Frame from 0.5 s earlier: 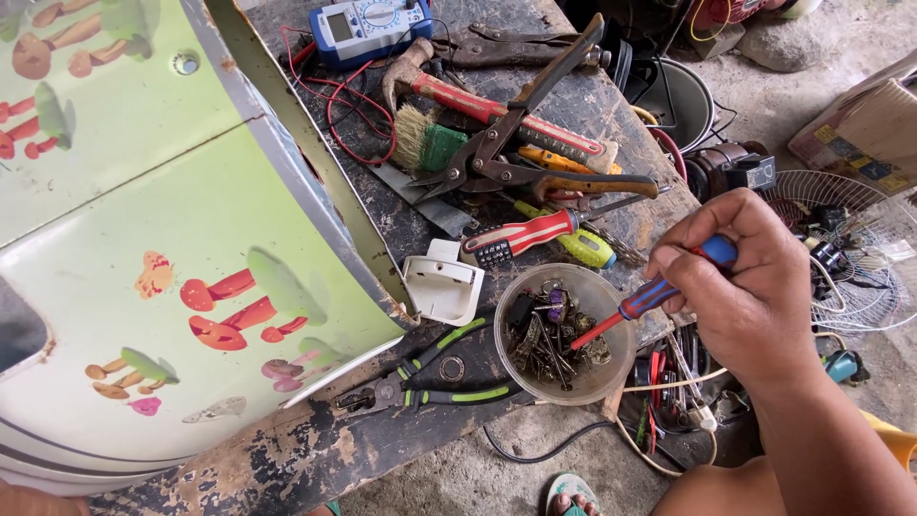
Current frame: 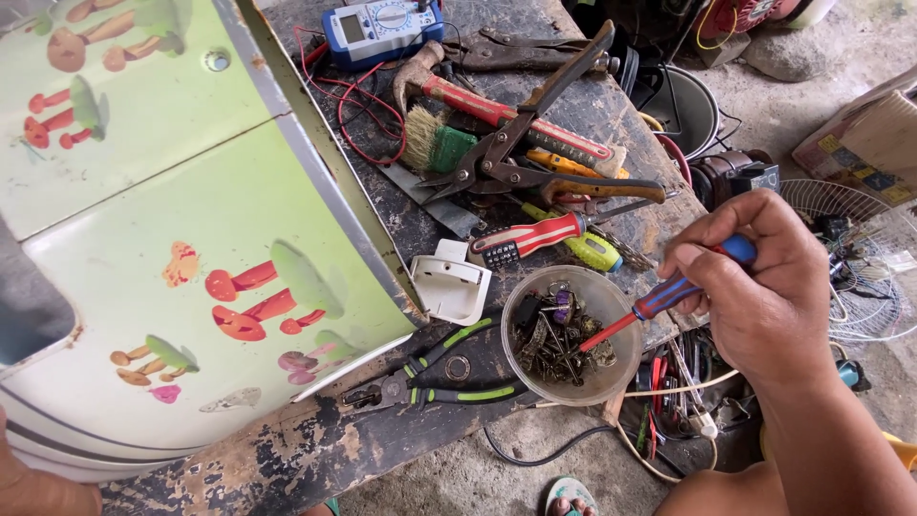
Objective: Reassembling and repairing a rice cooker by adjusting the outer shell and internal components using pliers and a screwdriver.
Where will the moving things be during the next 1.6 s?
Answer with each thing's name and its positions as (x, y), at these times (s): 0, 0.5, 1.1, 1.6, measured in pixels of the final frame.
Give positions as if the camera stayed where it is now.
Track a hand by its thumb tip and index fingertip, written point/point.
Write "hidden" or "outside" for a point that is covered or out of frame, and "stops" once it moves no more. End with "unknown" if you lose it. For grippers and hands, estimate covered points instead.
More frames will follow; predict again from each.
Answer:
green rice cooker body with mushroom print: hidden (174, 233) (121, 290) (72, 326)
blue and red screwdriver: (666, 294) (697, 296) (471, 379) (418, 394)
right hand: (684, 248)/(717, 245) (734, 257)/(780, 240) (496, 363)/(527, 354) (441, 396)/(458, 389)

